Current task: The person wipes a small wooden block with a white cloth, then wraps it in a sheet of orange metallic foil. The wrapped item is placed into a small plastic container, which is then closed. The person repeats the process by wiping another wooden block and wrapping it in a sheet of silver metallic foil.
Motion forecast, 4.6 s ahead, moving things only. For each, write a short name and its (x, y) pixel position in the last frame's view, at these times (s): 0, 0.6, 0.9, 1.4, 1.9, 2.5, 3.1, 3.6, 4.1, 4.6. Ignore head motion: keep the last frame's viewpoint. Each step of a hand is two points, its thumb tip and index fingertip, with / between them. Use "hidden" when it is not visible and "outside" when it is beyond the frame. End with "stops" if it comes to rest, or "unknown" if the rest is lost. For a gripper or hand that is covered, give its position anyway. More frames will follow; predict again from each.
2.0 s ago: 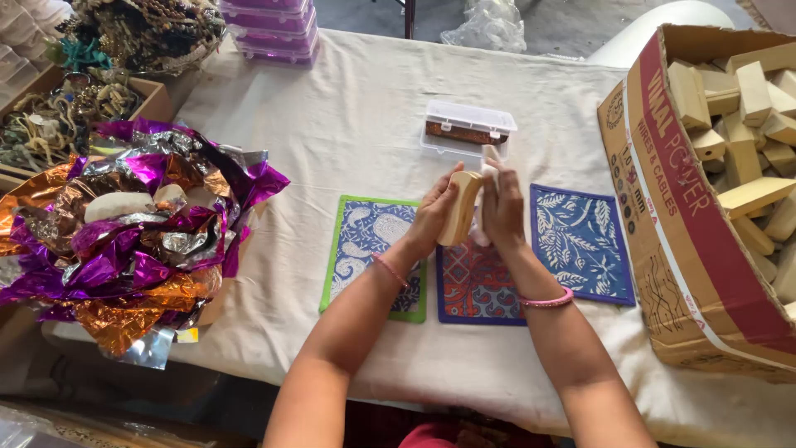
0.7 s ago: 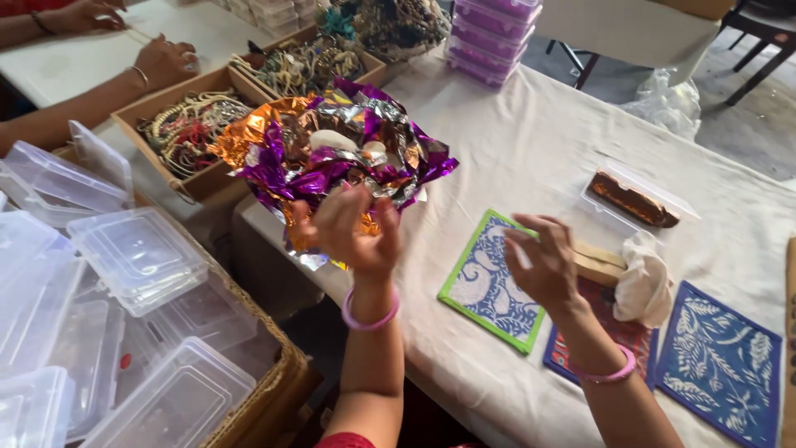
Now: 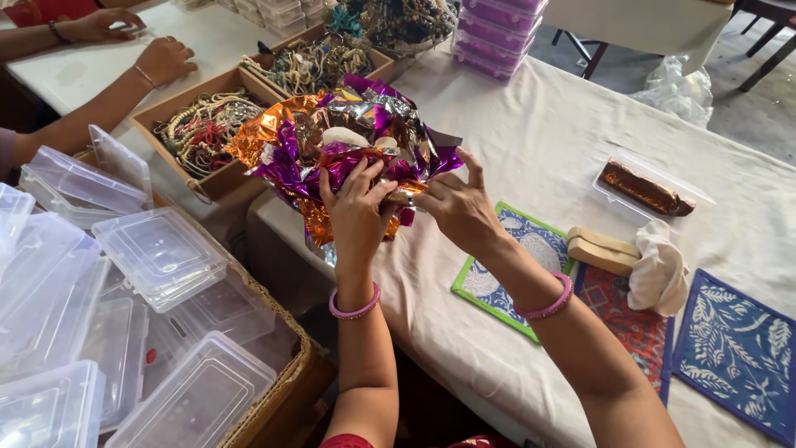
pair of wooden blocks: (603, 250) (603, 250) (603, 250) (608, 256) (641, 237) (616, 230) (586, 252) (590, 242) (590, 244) (588, 249)
orange and silver foil sheet: (405, 195) (439, 194) (510, 210) (561, 199) (564, 213) (569, 209) (572, 215) (594, 210) stops
left hand: (399, 201)/(394, 184) (377, 194)/(379, 187) (445, 213)/(432, 177) (552, 213)/(557, 209) (557, 236)/(563, 229) (543, 257)/(550, 259) (539, 264)/(555, 223) (548, 254)/(570, 227) (559, 266)/(570, 239) (543, 287)/(559, 246)
right hand: (427, 199)/(418, 202) (482, 208)/(479, 217) (586, 239)/(580, 243) (581, 263)/(624, 224) (630, 258)/(658, 239) (591, 253)/(620, 236) (571, 265)/(583, 238) (568, 264)/(594, 233) (571, 271)/(584, 272) (573, 274)/(580, 267)

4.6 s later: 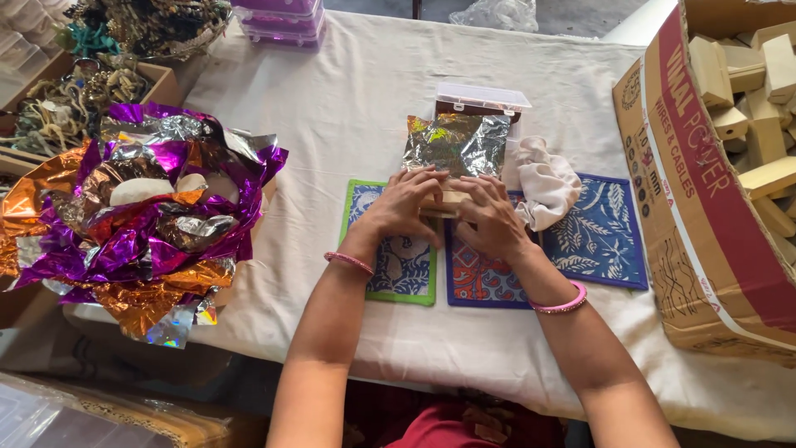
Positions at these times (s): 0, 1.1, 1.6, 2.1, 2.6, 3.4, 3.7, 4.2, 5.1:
orange and silver foil sheet: (455, 156) (460, 166) (456, 164) (454, 168) (456, 187) (462, 189) (455, 192) stops
left hand: (438, 243)/(437, 201) (438, 192)/(432, 190) (439, 188)/(441, 185) (436, 191)/(439, 186) (444, 191)/(439, 191) (451, 229)/(453, 196) (451, 229)/(450, 193) (443, 210)/(440, 195) (430, 186)/(428, 191)
right hand: (457, 221)/(460, 213) (474, 194)/(480, 197) (478, 186)/(480, 182) (455, 213)/(459, 197) (457, 214)/(458, 198) (496, 180)/(485, 166) (466, 206)/(464, 193) (467, 210)/(463, 186) (466, 200)/(470, 182)

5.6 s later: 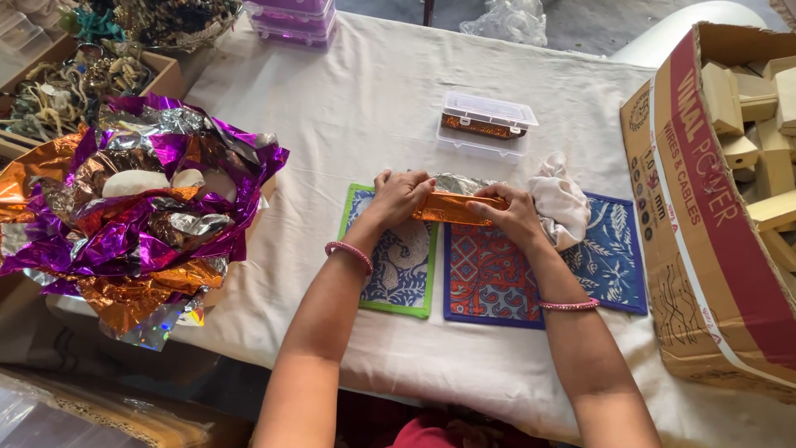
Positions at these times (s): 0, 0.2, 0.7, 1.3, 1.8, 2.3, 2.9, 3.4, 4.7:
left hand: (430, 181)/(432, 186) (429, 184)/(430, 188) (451, 196)/(451, 199) (451, 204)/(446, 205) (449, 207)/(445, 203) (449, 208)/(440, 188) (451, 200)/(448, 195) (448, 203)/(448, 197) (460, 218)/(449, 194)
right hand: (472, 206)/(476, 198) (468, 211)/(479, 206) (480, 195)/(482, 197) (478, 195)/(482, 199) (474, 200)/(481, 189) (482, 201)/(492, 183) (483, 202)/(483, 178) (476, 201)/(470, 196) (464, 223)/(455, 197)

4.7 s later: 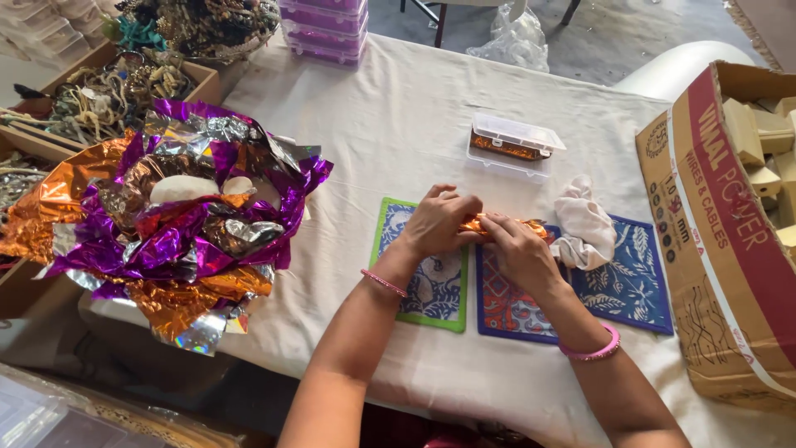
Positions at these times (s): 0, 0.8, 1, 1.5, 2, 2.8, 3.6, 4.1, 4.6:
orange and silver foil sheet: (491, 228) (508, 152) (519, 149) (514, 152) (516, 169) (508, 169) (512, 167) (509, 167) (505, 166)
left hand: (487, 237)/(476, 214) (475, 221)/(470, 192) (473, 221)/(469, 192) (472, 222)/(469, 192) (475, 227)/(474, 196) (515, 201)/(503, 154) (513, 193)/(500, 157) (514, 188)/(497, 157) (514, 187)/(487, 149)
right hand: (490, 242)/(483, 216) (521, 164)/(511, 151) (524, 159)/(512, 139) (527, 153)/(515, 138) (517, 159)/(505, 158) (509, 167)/(507, 157) (517, 170)/(530, 168) (515, 165)/(522, 163) (514, 163)/(525, 156)

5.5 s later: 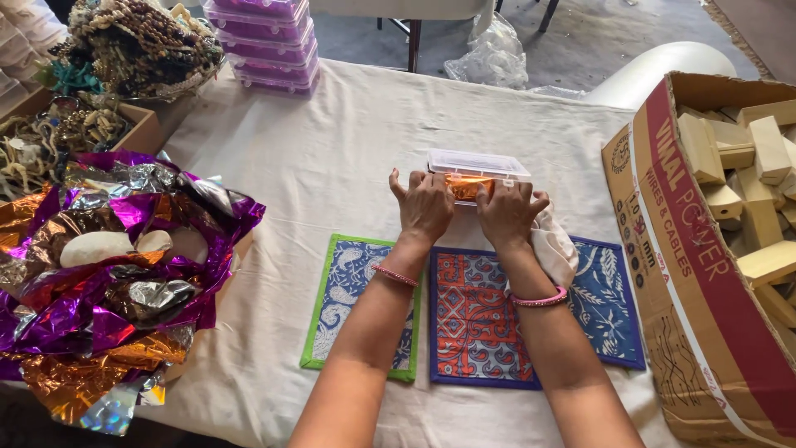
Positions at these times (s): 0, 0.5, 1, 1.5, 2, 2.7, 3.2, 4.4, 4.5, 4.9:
white cloth: (555, 249) (555, 249) (555, 249) (555, 249) (555, 249) (555, 249) (555, 249) (555, 249) (552, 264) (426, 297)
orange and silver foil sheet: (469, 187) (468, 192) (467, 187) (488, 168) (552, 129) (562, 147) stops
small clear plastic container: (476, 175) (475, 182) (472, 180) (487, 165) (552, 126) (562, 145) stops
small wooden block: hidden hidden hidden hidden hidden hidden outside (435, 235) (441, 238) (436, 251)
left hand: (446, 186)/(441, 185) (437, 185)/(435, 179) (452, 184)/(442, 183) (449, 189)/(435, 179) (455, 205)/(436, 197) (465, 215)/(442, 194) (487, 261)/(465, 221) (423, 215)/(433, 196) (424, 219)/(439, 199) (423, 223)/(450, 213)
right hand: (481, 188)/(495, 184) (503, 184)/(510, 187) (481, 185)/(492, 195) (483, 182)/(474, 170) (548, 141)/(549, 137) (684, 132)/(722, 93) (753, 161)/outside (485, 274)/(511, 227) (523, 248)/(558, 212) (420, 267)/(422, 237)

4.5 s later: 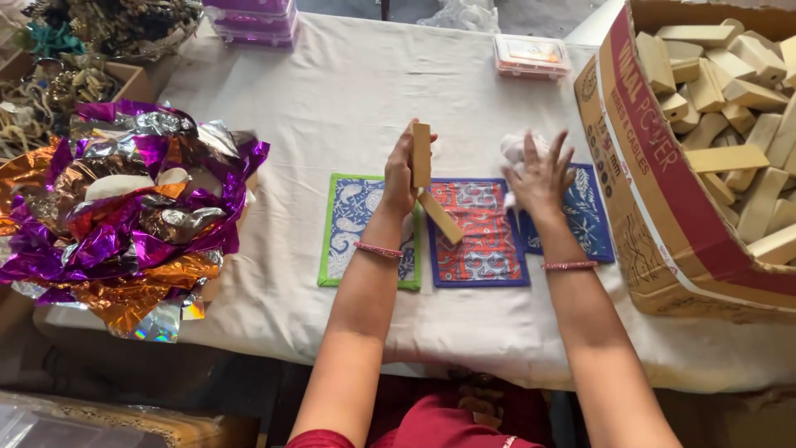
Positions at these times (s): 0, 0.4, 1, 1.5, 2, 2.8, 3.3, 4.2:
white cloth: (522, 156) (411, 157) (424, 151) (417, 164) (423, 141) (466, 171) (475, 183) (441, 165)
small wooden block: (422, 154) (418, 167) (413, 185) hidden hidden (440, 188) (450, 177) (427, 193)
left hand: (404, 134)/(417, 118) (403, 141)/(428, 132) (409, 143)/(431, 140) (415, 148)/(434, 142) (424, 142)/(439, 131) (454, 171)/(461, 153) (448, 157)/(468, 154) (427, 145)/(448, 147)
right hand: (498, 162)/(529, 124) (403, 176)/(404, 142) (416, 163)/(419, 141) (422, 178)/(418, 147) (419, 186)/(415, 159) (493, 141)/(484, 152) (472, 154)/(493, 144) (423, 177)/(431, 145)

